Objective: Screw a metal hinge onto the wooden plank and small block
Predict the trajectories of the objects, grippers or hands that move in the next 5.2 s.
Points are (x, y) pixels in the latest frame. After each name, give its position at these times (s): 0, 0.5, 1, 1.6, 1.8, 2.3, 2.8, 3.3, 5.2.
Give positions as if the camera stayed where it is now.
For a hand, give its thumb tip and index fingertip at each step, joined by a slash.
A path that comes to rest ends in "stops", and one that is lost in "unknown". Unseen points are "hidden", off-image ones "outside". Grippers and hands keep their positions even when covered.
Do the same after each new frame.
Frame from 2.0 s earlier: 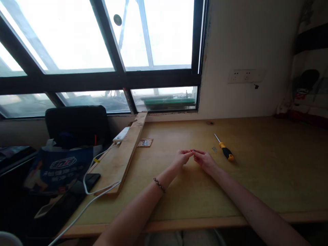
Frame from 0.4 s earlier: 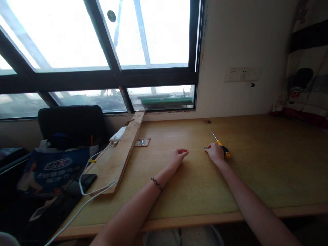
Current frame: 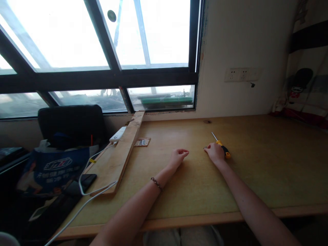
long wooden plank: (124, 148) (124, 148) (124, 148) (124, 148) (124, 148) (124, 148) (124, 148) (124, 148) (173, 146)
left hand: (189, 153)/(189, 153) (190, 152)/(189, 153) (189, 152)/(189, 153) (187, 151)/(187, 152) (169, 143)/(169, 143) (151, 143)/(150, 139) stops
right hand: (205, 149)/(208, 149) (206, 148)/(208, 146) (210, 147)/(211, 147) (211, 146)/(212, 146) (207, 146)/(208, 144) (204, 147)/(204, 146) (204, 147)/(204, 148) (204, 146)/(204, 148) (182, 145)/(177, 141)

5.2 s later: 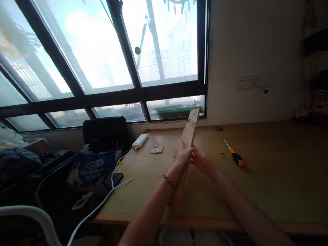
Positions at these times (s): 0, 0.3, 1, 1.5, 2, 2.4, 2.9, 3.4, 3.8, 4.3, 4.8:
long wooden plank: (186, 150) (194, 157) (198, 153) (198, 153) (200, 151) (203, 151) (206, 151) (205, 150) stops
small wooden block: (157, 150) (157, 150) (157, 150) (157, 150) (157, 150) (157, 150) (157, 150) (159, 148) (171, 145) (189, 146) (186, 147)
metal hinge: (156, 150) (156, 150) (156, 150) (156, 150) (156, 150) (156, 150) (156, 150) (159, 149) (171, 146) (193, 151) (192, 152)
right hand: (193, 150)/(188, 146) (201, 152)/(196, 147) (202, 151)/(200, 148) (202, 154)/(199, 149) (206, 153)/(203, 148) (209, 153)/(206, 148) (211, 153)/(208, 147) (211, 152)/(208, 147) (210, 149)/(210, 143) (192, 153)/(192, 152) (191, 154)/(190, 153)

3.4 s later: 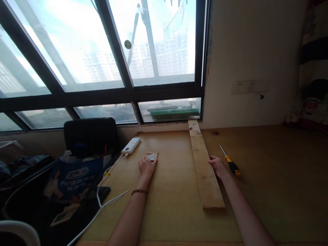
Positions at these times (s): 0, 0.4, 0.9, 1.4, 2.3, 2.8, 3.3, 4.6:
small wooden block: (152, 157) (167, 156) (187, 160) (182, 161) (182, 148) (186, 147) stops
metal hinge: (152, 158) (166, 156) (191, 165) (189, 168) (197, 146) (194, 147) stops
left hand: (156, 158)/(149, 157) (169, 158)/(166, 156) (193, 174)/(189, 161) (185, 165)/(187, 165) (186, 150)/(185, 147) (191, 150)/(190, 148) stops
right hand: (209, 163)/(205, 156) (208, 159)/(208, 152) (190, 167)/(189, 165) (188, 169)/(187, 167) (197, 144)/(198, 143) (194, 146)/(196, 145) (194, 145)/(198, 146) (208, 147)/(208, 148)

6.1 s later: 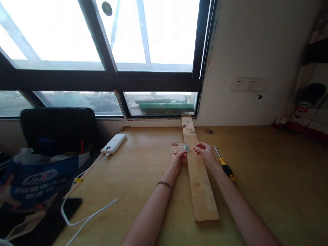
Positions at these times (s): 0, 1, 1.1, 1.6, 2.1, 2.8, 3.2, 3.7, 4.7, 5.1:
small metal screw: (194, 149) (185, 146) (185, 146) (185, 145) hidden hidden hidden hidden hidden hidden
small metal screw: hidden hidden hidden hidden hidden (212, 164) (210, 160) (190, 143) (187, 145) (187, 145)
right hand: (195, 148)/(195, 147) (185, 145)/(184, 145) (185, 145)/(184, 146) (185, 145)/(185, 146) (197, 146)/(196, 145) (215, 165)/(214, 167) (211, 160)/(210, 162) (189, 143)/(189, 142) (188, 144)/(187, 146) (188, 144)/(187, 146)

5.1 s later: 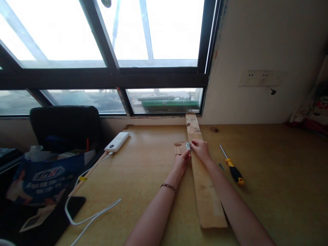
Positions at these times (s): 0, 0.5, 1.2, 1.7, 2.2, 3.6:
left hand: (190, 150)/(188, 149) (190, 150)/(188, 148) (190, 151)/(188, 149) (189, 151)/(186, 151) (174, 148)/(172, 145) (179, 152)/(177, 151)
right hand: (192, 144)/(191, 146) (193, 144)/(192, 146) (192, 145)/(192, 146) (189, 154)/(187, 136) (187, 155)/(187, 137) (191, 148)/(191, 136)

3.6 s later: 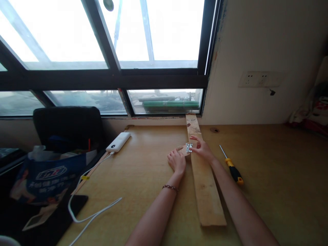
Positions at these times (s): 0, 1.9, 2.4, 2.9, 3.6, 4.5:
small wooden block: (183, 151) (187, 163) (187, 163) (187, 163) (185, 152) (184, 149)
yellow and black screwdriver: (232, 167) outside outside outside (223, 121) (205, 126)
left hand: (179, 152)/(177, 151) outside outside outside (188, 161)/(182, 141) (186, 157)/(185, 143)

